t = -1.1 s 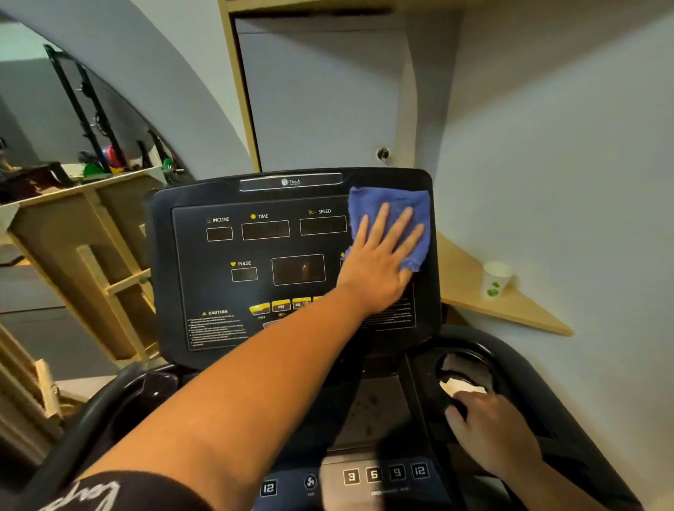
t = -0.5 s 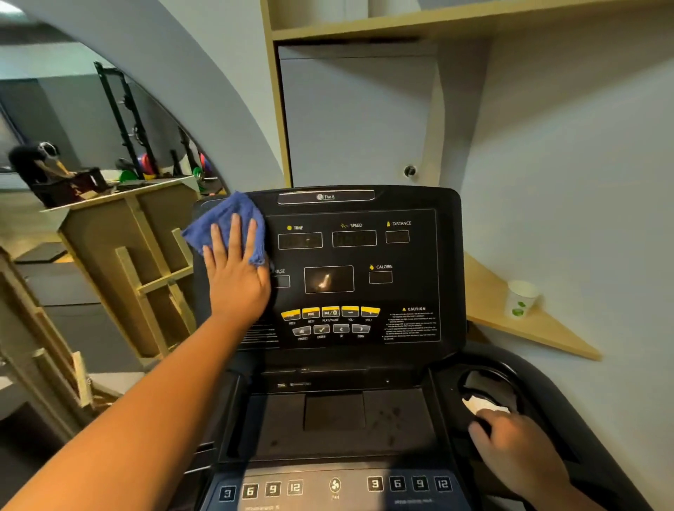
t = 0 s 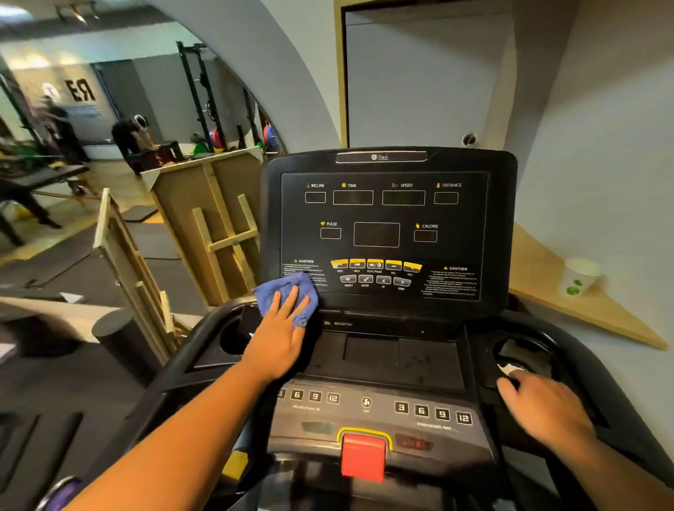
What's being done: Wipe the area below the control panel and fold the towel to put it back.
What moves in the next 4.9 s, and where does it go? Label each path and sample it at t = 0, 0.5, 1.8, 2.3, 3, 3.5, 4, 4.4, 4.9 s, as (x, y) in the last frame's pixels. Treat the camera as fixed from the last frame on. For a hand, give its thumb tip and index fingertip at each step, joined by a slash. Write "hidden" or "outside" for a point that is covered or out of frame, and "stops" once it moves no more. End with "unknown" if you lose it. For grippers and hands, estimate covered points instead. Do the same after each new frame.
blue towel: (286, 298) (226, 347) (308, 403) (304, 400) (378, 419) (460, 456) (286, 411) (421, 442) (442, 422)
left hand: (305, 315)/(306, 290) (211, 354)/(218, 355) (351, 414)/(328, 372) (341, 441)/(332, 393) (401, 475)/(410, 420) outside/(498, 467) (331, 422)/(306, 382) (466, 498)/(461, 432) (482, 464)/(474, 406)
right hand: (506, 375)/(507, 384) (546, 469)/(546, 455) outside outside outside/(521, 502) outside/(532, 508) (535, 500)/outside (535, 498)/outside (536, 500)/outside

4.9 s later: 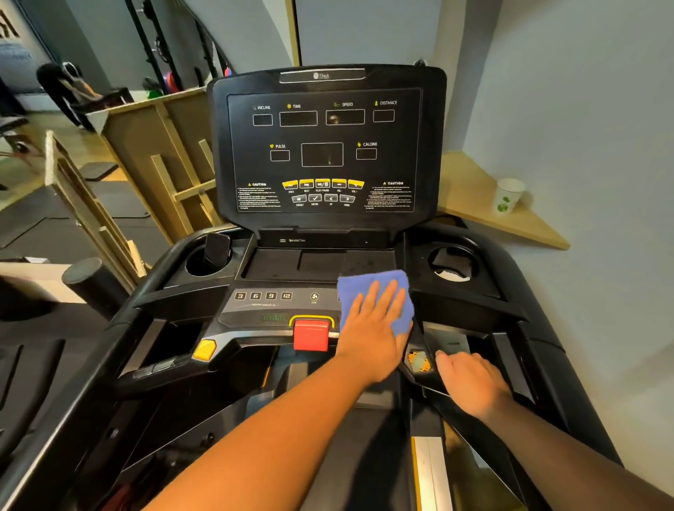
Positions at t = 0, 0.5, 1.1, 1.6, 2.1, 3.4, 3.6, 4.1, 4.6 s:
blue towel: (375, 303) (363, 296) (342, 312) (312, 310) (240, 298) (394, 361) (435, 391) (430, 418) (464, 408)
left hand: (403, 329)/(400, 289) (403, 313)/(382, 279) (353, 348)/(361, 305) (313, 345)/(328, 308) (269, 322)/(260, 292) (335, 300)/(386, 323) (406, 331)/(429, 352) (409, 389)/(418, 379) (419, 356)/(434, 365)
right hand: (444, 352)/(448, 380) (442, 356)/(442, 360) (443, 349)/(447, 382) (446, 349)/(447, 382) (439, 349)/(450, 377) (432, 345)/(419, 342) (452, 345)/(442, 330) (447, 428)/(445, 394) (524, 426)/(493, 396)

